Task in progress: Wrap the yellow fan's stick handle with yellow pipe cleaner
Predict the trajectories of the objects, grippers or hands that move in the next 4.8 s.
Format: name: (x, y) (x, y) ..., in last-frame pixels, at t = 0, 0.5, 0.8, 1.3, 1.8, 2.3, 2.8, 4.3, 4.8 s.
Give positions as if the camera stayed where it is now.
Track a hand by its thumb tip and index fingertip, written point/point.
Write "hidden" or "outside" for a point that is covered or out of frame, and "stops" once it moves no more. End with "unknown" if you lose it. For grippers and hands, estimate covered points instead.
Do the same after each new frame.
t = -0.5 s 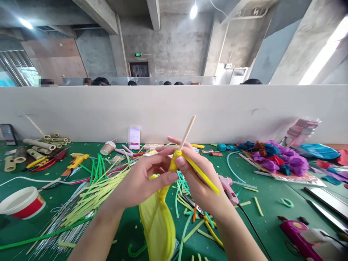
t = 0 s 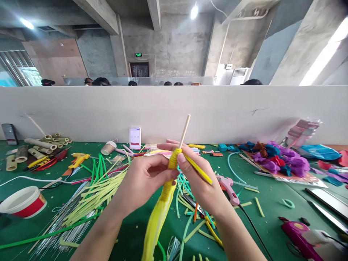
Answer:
yellow fan with wooden stick handle: (158, 217) (166, 228) (164, 189) (161, 202) (163, 162) (160, 198) (158, 201) (158, 214) (165, 157)
yellow pipe cleaner: (190, 163) (196, 167) (200, 170) (191, 168) (187, 158) (187, 169) (174, 156) (175, 157) (179, 151)
left hand: (179, 170)/(178, 174) (180, 181)/(188, 186) (178, 174)/(179, 176) (176, 169)/(177, 166) (172, 160)/(176, 162) (172, 175)/(187, 164) (168, 162)/(167, 167) (169, 174)/(177, 182) (168, 158)/(170, 157)

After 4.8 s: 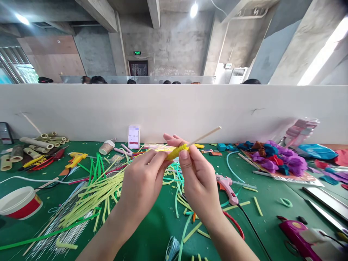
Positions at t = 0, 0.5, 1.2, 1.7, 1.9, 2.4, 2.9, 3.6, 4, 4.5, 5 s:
yellow fan with wooden stick handle: (164, 157) (124, 173) (163, 179) (166, 155) (165, 155) (166, 152) (129, 136) (177, 93) (161, 105) (162, 108) (133, 114)
yellow pipe cleaner: (178, 151) (182, 150) (173, 153) (176, 149) (176, 148) (176, 147) (174, 158) (164, 150) (153, 160) (156, 156) (144, 167)
left hand: (167, 159)/(169, 157) (169, 158)/(170, 161) (172, 158)/(179, 154) (168, 156)/(174, 153) (166, 155)/(174, 152) (160, 154)/(171, 147) (158, 157)/(170, 152) (157, 143)/(165, 140) (156, 147)/(160, 145) (156, 149)/(163, 148) (148, 140)/(151, 139)
right hand: (180, 151)/(166, 143) (185, 146)/(176, 137) (172, 152)/(157, 144) (180, 148)/(181, 146) (179, 148)/(181, 147) (181, 148)/(183, 149) (191, 142)/(175, 159) (159, 161)/(155, 163) (151, 167)/(149, 171) (150, 166)/(149, 170) (150, 163)/(138, 178)

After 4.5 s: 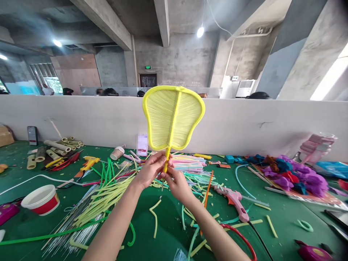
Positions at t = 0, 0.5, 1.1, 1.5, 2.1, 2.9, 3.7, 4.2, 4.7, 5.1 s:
yellow fan with wooden stick handle: (173, 120) (148, 125) (138, 120) (135, 121) (136, 116) (133, 117) (161, 126) (156, 125) (177, 137) (188, 141)
yellow pipe cleaner: (166, 164) (155, 173) (154, 165) (162, 169) (161, 167) (157, 168) (155, 170) (154, 166) (158, 180) (162, 179)
left hand: (167, 157)/(173, 156) (160, 149)/(162, 148) (148, 142)/(155, 139) (155, 146)/(161, 146) (163, 154)/(162, 153) (159, 153)/(159, 153) (161, 153)/(163, 149) (157, 152)/(160, 148) (167, 165)/(171, 163) (160, 154)/(168, 161)
right hand: (160, 173)/(158, 177) (161, 170)/(150, 183) (157, 177)/(154, 178) (156, 175)/(158, 183) (161, 170)/(158, 181) (156, 177)/(156, 181) (159, 170)/(157, 166) (176, 157)/(172, 156) (183, 155)/(183, 150) (189, 154)/(190, 152)

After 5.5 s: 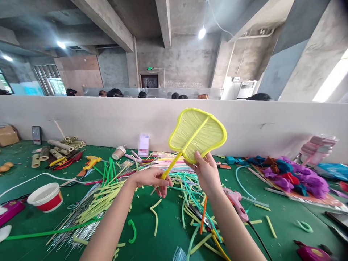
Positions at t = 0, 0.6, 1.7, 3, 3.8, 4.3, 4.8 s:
yellow fan with wooden stick handle: (196, 136) (199, 134) (199, 134) (144, 227) (142, 225) (128, 198) (113, 186)
left hand: (170, 183)/(171, 186) (169, 187)/(171, 197) (165, 190)/(171, 199) (163, 151)/(166, 164) (163, 155)/(167, 168) (172, 156)/(172, 165) (170, 175)/(167, 177)
right hand: (195, 151)/(197, 148) (201, 148)/(200, 147) (201, 148)/(200, 146) (162, 131)/(176, 146) (156, 141)/(170, 157) (179, 147)/(185, 157) (181, 176)/(178, 177)

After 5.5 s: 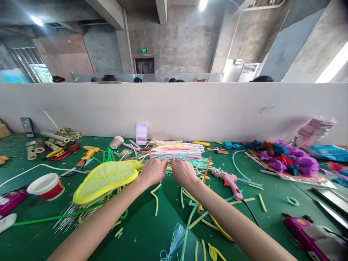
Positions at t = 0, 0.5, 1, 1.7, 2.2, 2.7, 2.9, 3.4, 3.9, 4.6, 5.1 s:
yellow fan with wooden stick handle: (109, 180) (107, 171) (119, 173) (95, 189) (122, 189) (129, 176) (148, 183) (149, 185) (146, 184) (147, 186) (118, 173)
yellow pipe cleaner: hidden hidden hidden hidden hidden hidden (146, 150) (150, 151) (149, 153) (154, 137) (163, 145)
short wooden stick piece: hidden hidden hidden (175, 165) (177, 170) (167, 183) stops
left hand: (166, 163)/(164, 165) (168, 176)/(161, 182) (172, 188)/(166, 198) (168, 168)/(164, 174) (165, 167)/(160, 183) (150, 155)/(153, 170) (120, 136)/(145, 166) (118, 132)/(147, 165) (125, 130)/(148, 165) (156, 139)/(162, 144) (158, 147)/(166, 150)

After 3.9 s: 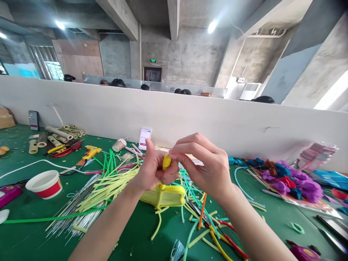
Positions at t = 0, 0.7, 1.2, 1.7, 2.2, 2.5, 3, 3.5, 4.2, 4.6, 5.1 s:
yellow fan with wooden stick handle: (163, 194) (162, 196) (136, 179) (73, 160) (74, 175) (70, 184) (83, 203) (84, 205) (84, 207) (83, 205) (82, 202)
yellow pipe cleaner: (166, 162) (171, 147) (180, 156) (132, 146) (121, 153) (120, 168) (119, 189) (118, 208) (117, 210) (124, 212) (135, 215)
pale yellow-green pipe cleaner piece: hidden hidden hidden hidden hidden hidden hidden (115, 168) (118, 167) (117, 166) (121, 159)
left hand: (146, 137)/(162, 174) (172, 149)/(176, 154) (177, 158)/(182, 161) (129, 146)/(131, 150) (118, 155)/(119, 161) (119, 166)/(120, 172) (142, 213)/(139, 212) (140, 215)/(142, 213) (140, 209)/(139, 213) (145, 215)/(139, 210) (140, 200)/(138, 200)
right hand: (179, 151)/(172, 158) (181, 148)/(176, 143) (191, 161)/(190, 147) (163, 223)/(153, 208) unknown

